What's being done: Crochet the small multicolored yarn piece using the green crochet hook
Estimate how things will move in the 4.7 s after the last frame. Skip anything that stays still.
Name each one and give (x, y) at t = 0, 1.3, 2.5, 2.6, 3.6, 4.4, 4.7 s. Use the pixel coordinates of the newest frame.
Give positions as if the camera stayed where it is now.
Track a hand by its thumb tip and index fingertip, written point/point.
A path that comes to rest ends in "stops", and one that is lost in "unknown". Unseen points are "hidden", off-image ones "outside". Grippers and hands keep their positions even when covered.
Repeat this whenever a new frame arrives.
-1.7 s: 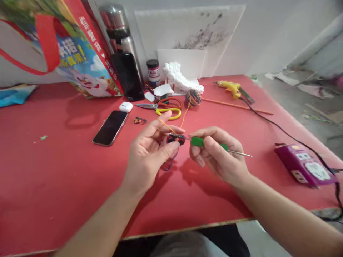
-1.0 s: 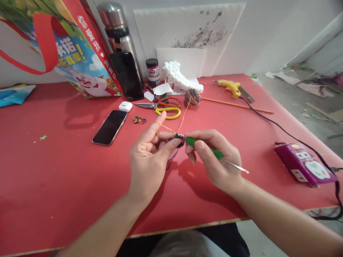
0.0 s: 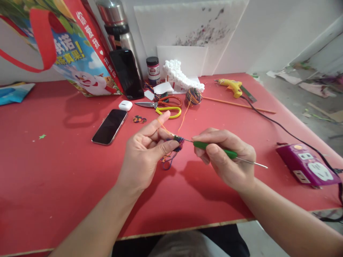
green crochet hook: (215, 149) (228, 146) (217, 143) (213, 143) (206, 141) stops
small multicolored crochet piece: (177, 143) (177, 148) (182, 150) (183, 146) stops
left hand: (184, 139)/(174, 113) (185, 145)/(179, 117) (194, 149)/(185, 121) (191, 144)/(180, 119) (185, 140)/(172, 115) (186, 139)/(173, 116) (187, 140)/(175, 117)
right hand: (205, 147)/(194, 141) (214, 145)/(203, 144) (213, 136)/(200, 143) (209, 132)/(198, 139) (201, 133)/(192, 136) (201, 135)/(191, 137) (203, 134)/(188, 136)

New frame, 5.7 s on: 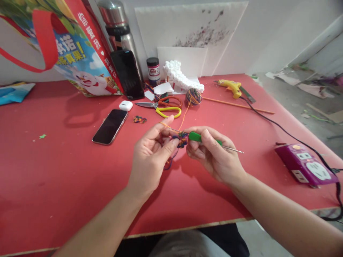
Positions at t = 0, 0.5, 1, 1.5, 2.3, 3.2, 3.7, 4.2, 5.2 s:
green crochet hook: (206, 140) (206, 140) (205, 147) (203, 154) (215, 142) (209, 165) (211, 160) (208, 165) (207, 145)
small multicolored crochet piece: (181, 141) (180, 141) (179, 145) (182, 146) (185, 159) (184, 157) (185, 146) (181, 147) (181, 145)
left hand: (180, 138)/(176, 119) (181, 138)/(176, 122) (184, 138)/(174, 115) (189, 140)/(176, 117) (190, 153)/(193, 128) (188, 151)/(185, 124) (192, 146)/(184, 121) (190, 145)/(181, 118) (186, 143)/(180, 120)
right hand: (202, 130)/(190, 134) (202, 129)/(189, 135) (197, 140)/(185, 137) (189, 152)/(186, 136) (208, 123)/(200, 147) (191, 158)/(179, 146) (194, 151)/(187, 140) (197, 160)/(184, 147) (206, 139)/(189, 134)

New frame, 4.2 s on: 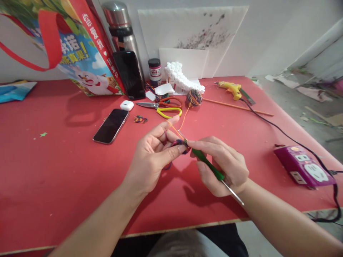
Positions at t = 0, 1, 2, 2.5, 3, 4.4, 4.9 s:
green crochet hook: (208, 164) (208, 145) (219, 141) (218, 142) (217, 144) (221, 149) (221, 139)
small multicolored crochet piece: (182, 146) (182, 144) (185, 154) (186, 158) (184, 162) (192, 147) (194, 147)
left hand: (191, 144)/(182, 118) (187, 143)/(182, 120) (187, 151)/(188, 122) (190, 153)/(191, 120) (188, 159)/(193, 126) (196, 145)/(197, 133) (167, 122)/(166, 138)
right hand: (197, 160)/(185, 146) (207, 139)/(190, 134) (216, 121)/(203, 146) (217, 123)/(200, 146) (217, 125)/(198, 148) (205, 147)/(197, 137) (210, 139)/(201, 138)

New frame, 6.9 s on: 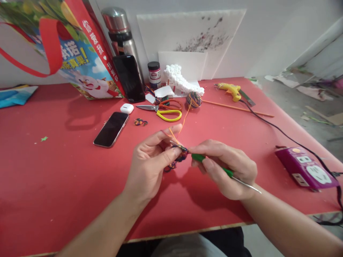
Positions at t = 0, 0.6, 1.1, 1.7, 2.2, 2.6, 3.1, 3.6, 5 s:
green crochet hook: (212, 165) (212, 159) (211, 159) (205, 158) (210, 157) (219, 148) (223, 145) (223, 145) (212, 164)
small multicolored crochet piece: (181, 153) (184, 150) (187, 153) (182, 150) (184, 152) (185, 159) (188, 165) (187, 166) (177, 148)
left hand: (185, 147)/(179, 128) (187, 145)/(184, 130) (192, 146)/(181, 133) (187, 143)/(171, 118) (193, 147)/(181, 127) (190, 154)/(186, 151) (189, 159)/(190, 134) (189, 158)/(190, 135) (183, 143)/(174, 125)
right hand: (205, 160)/(187, 154) (206, 154)/(192, 145) (203, 153)/(190, 143) (196, 153)/(184, 147) (208, 155)/(191, 141) (210, 137)/(200, 149) (209, 137)/(205, 150) (208, 138)/(204, 150) (196, 152)/(186, 157)

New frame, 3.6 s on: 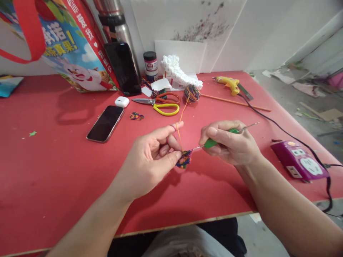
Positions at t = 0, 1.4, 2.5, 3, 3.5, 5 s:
green crochet hook: (221, 138) (209, 157) (200, 167) (188, 167) (195, 166) (216, 149)
small multicolored crochet piece: (184, 159) (174, 142) (172, 143) (175, 136) (175, 138) (172, 144)
left hand: (186, 151)/(187, 128) (179, 137)/(171, 118) (179, 138)/(173, 118) (176, 134)/(169, 108) (177, 134)/(179, 108) (172, 144)/(191, 123)
right hand: (206, 130)/(201, 143) (193, 145)/(183, 151) (181, 159)/(175, 150) (173, 154)/(171, 143) (178, 154)/(174, 145) (190, 141)/(191, 151)

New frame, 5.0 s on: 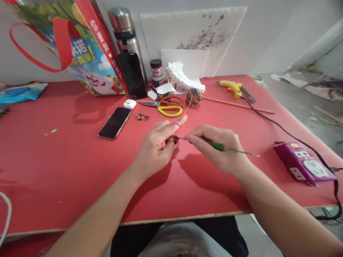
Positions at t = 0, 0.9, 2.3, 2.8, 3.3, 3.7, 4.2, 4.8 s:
green crochet hook: (213, 145) (212, 139) (201, 133) (208, 136) (202, 131) (202, 136) (202, 134) (200, 132)
small multicolored crochet piece: (173, 141) (187, 147) (178, 134) (181, 135) (179, 134) (180, 138) (180, 135) (179, 134)
left hand: (173, 141)/(191, 121) (190, 147)/(189, 127) (184, 133)/(177, 117) (188, 135)/(177, 123) (180, 129)/(174, 118) (182, 131)/(175, 114) (186, 132)/(173, 109) (182, 127)/(175, 114)
right hand: (189, 138)/(190, 147) (201, 132)/(195, 141) (192, 129)/(189, 128) (199, 132)/(191, 128) (193, 127)/(189, 126) (195, 132)/(188, 131) (194, 128)/(188, 129) (193, 123)/(186, 127)

